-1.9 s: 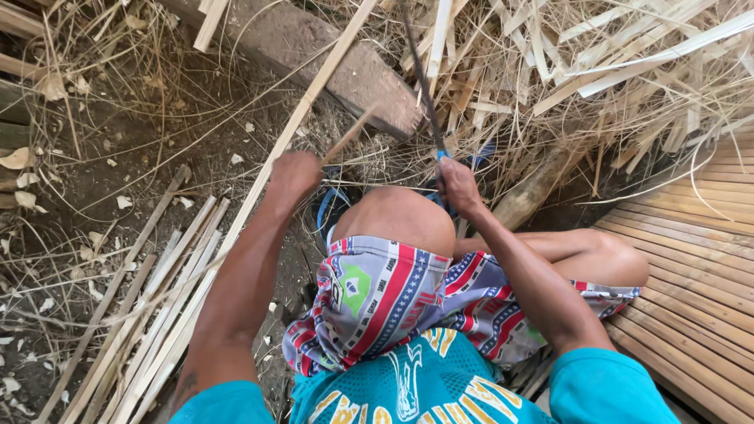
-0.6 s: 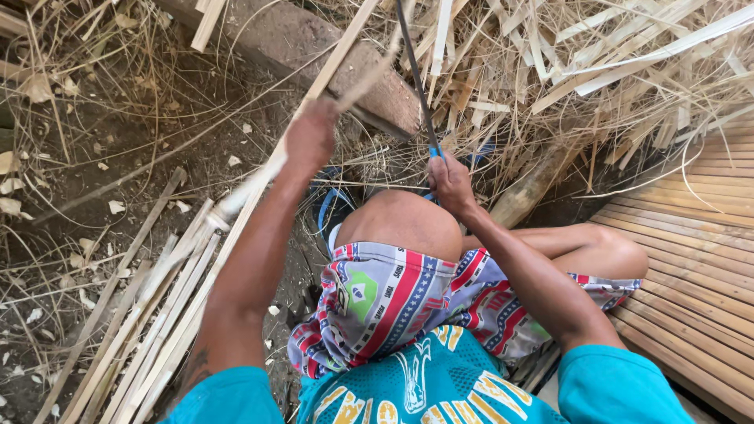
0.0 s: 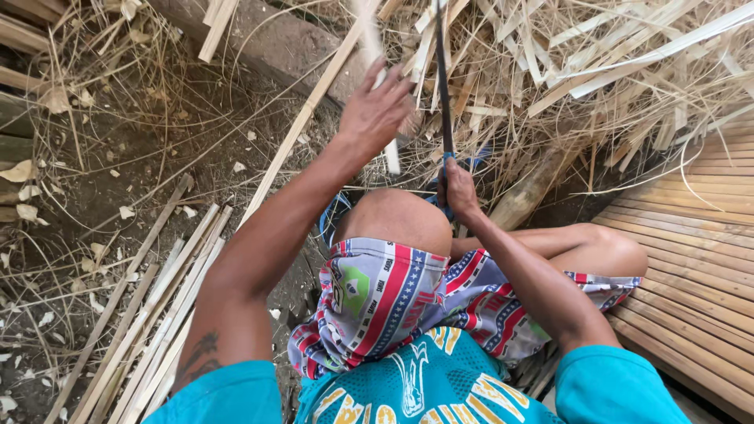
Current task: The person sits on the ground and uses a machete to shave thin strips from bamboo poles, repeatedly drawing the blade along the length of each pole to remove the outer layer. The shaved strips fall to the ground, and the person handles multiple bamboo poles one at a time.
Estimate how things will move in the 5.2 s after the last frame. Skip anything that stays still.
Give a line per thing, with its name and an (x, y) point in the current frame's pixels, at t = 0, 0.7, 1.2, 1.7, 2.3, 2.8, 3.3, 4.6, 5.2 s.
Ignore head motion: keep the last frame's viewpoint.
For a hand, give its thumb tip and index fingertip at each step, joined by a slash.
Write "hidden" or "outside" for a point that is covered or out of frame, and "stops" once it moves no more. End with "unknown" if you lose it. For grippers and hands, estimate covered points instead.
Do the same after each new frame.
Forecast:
machete with blue handle: (444, 100) (363, 102) (411, 81) (399, 88) (391, 89) (401, 85) (400, 81) (325, 145) (319, 147)
long bamboo strip: (273, 167) (287, 172) (304, 170) (310, 160) (312, 131) (291, 150) (311, 143) (332, 137) (321, 158)
left hand: (382, 109)/(400, 100) (268, 203)/(265, 204) (293, 158)/(284, 150) (299, 107)/(295, 99) (306, 148)/(296, 146) (282, 187)/(270, 186) (302, 160)/(286, 140) (321, 163)/(318, 176) (318, 187)/(311, 188)
right hand: (451, 160)/(441, 181) (397, 164)/(402, 174) (415, 141)/(416, 156) (406, 148)/(409, 160) (404, 149)/(408, 157) (414, 150)/(418, 159) (414, 148)/(422, 153) (383, 174)/(400, 160) (380, 168)/(400, 165)

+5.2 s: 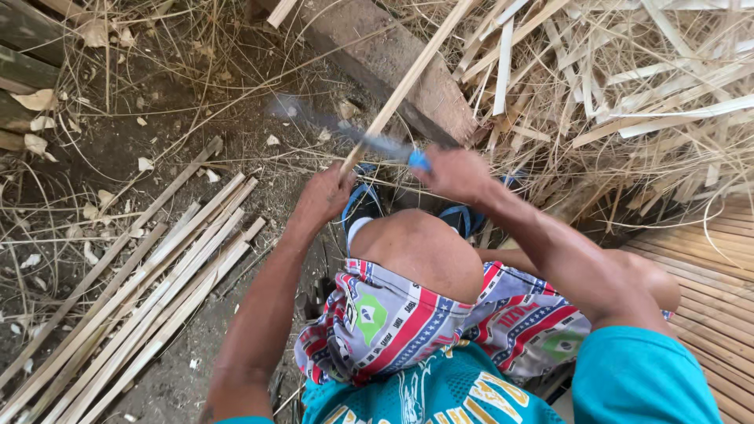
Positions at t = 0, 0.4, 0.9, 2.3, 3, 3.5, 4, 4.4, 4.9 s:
machete with blue handle: (359, 135) (468, 53) (426, 58) (384, 107) (348, 158) (468, 48) (416, 78) (470, 53) (438, 62)
long bamboo strip: (360, 148) (344, 160) (334, 158) (343, 145) (350, 137) (333, 151) (341, 136) (376, 102) (348, 140)
left hand: (350, 176)/(341, 175) (326, 183)/(322, 184) (323, 181)/(312, 177) (335, 163)/(321, 167) (331, 164)/(332, 178) (316, 179)/(313, 165) (327, 162)/(326, 153) (382, 110)/(370, 102) (338, 164)/(339, 152)
right hand: (420, 169)/(440, 168) (488, 103)/(507, 113) (474, 117)/(487, 126) (429, 159)/(450, 156) (408, 180)/(429, 170) (487, 99)/(504, 107) (463, 131)/(479, 132) (489, 105)/(501, 108) (460, 115)/(477, 118)

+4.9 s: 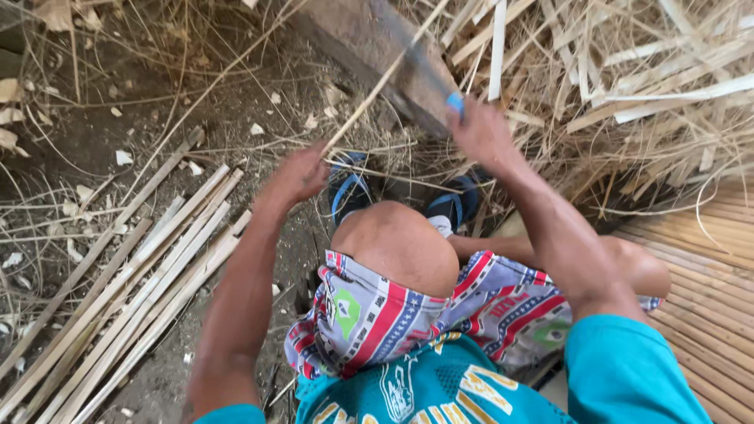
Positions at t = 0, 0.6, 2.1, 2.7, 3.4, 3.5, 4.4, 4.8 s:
machete with blue handle: (421, 59) (344, 143) (349, 137) (451, 49) (419, 50) (422, 48) (477, 41) (387, 74)
long bamboo strip: (333, 141) (352, 128) (329, 153) (342, 125) (375, 109) (380, 103) (338, 156) (340, 151)
left hand: (324, 167)/(324, 154) (336, 151)/(323, 160) (316, 180)/(312, 178) (348, 146)/(330, 116) (366, 130)/(362, 103) (373, 127)/(365, 95) (325, 174)/(321, 191) (334, 163)/(331, 177)
right hand: (444, 112)/(463, 114) (415, 162)/(436, 155) (408, 170)/(426, 161) (469, 107)/(485, 113) (453, 112)/(471, 115) (452, 111)/(470, 114) (493, 94)/(515, 98) (429, 132)/(449, 129)

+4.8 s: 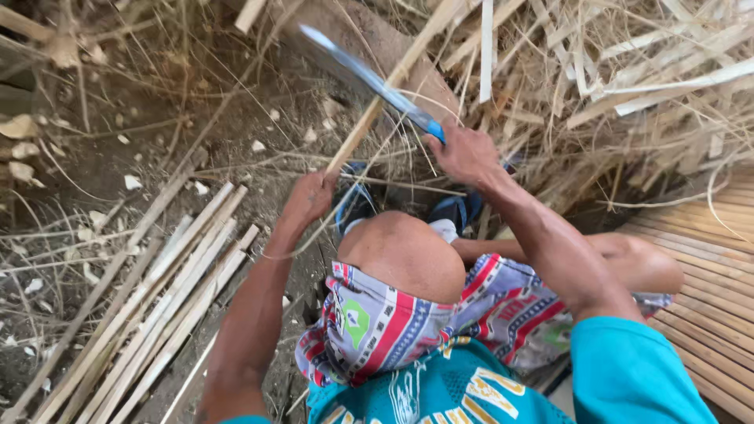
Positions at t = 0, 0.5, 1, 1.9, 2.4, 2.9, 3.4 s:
machete with blue handle: (379, 86) (454, 53) (392, 79) (368, 127) (466, 56) (499, 38) (358, 142)
long bamboo strip: (338, 163) (329, 175) (336, 161) (342, 162) (376, 122) (342, 167) (341, 152)
left hand: (333, 175)/(331, 189) (312, 206)/(304, 212) (328, 186)/(318, 181) (332, 186)/(332, 192) (379, 125)/(377, 132) (322, 204)/(315, 209) (337, 165)/(337, 166)
right hand: (424, 140)/(445, 136) (484, 107)/(483, 119) (429, 148)/(448, 145) (424, 173)/(443, 158) (487, 112)/(504, 121) (518, 86)/(531, 106) (427, 163)/(444, 155)

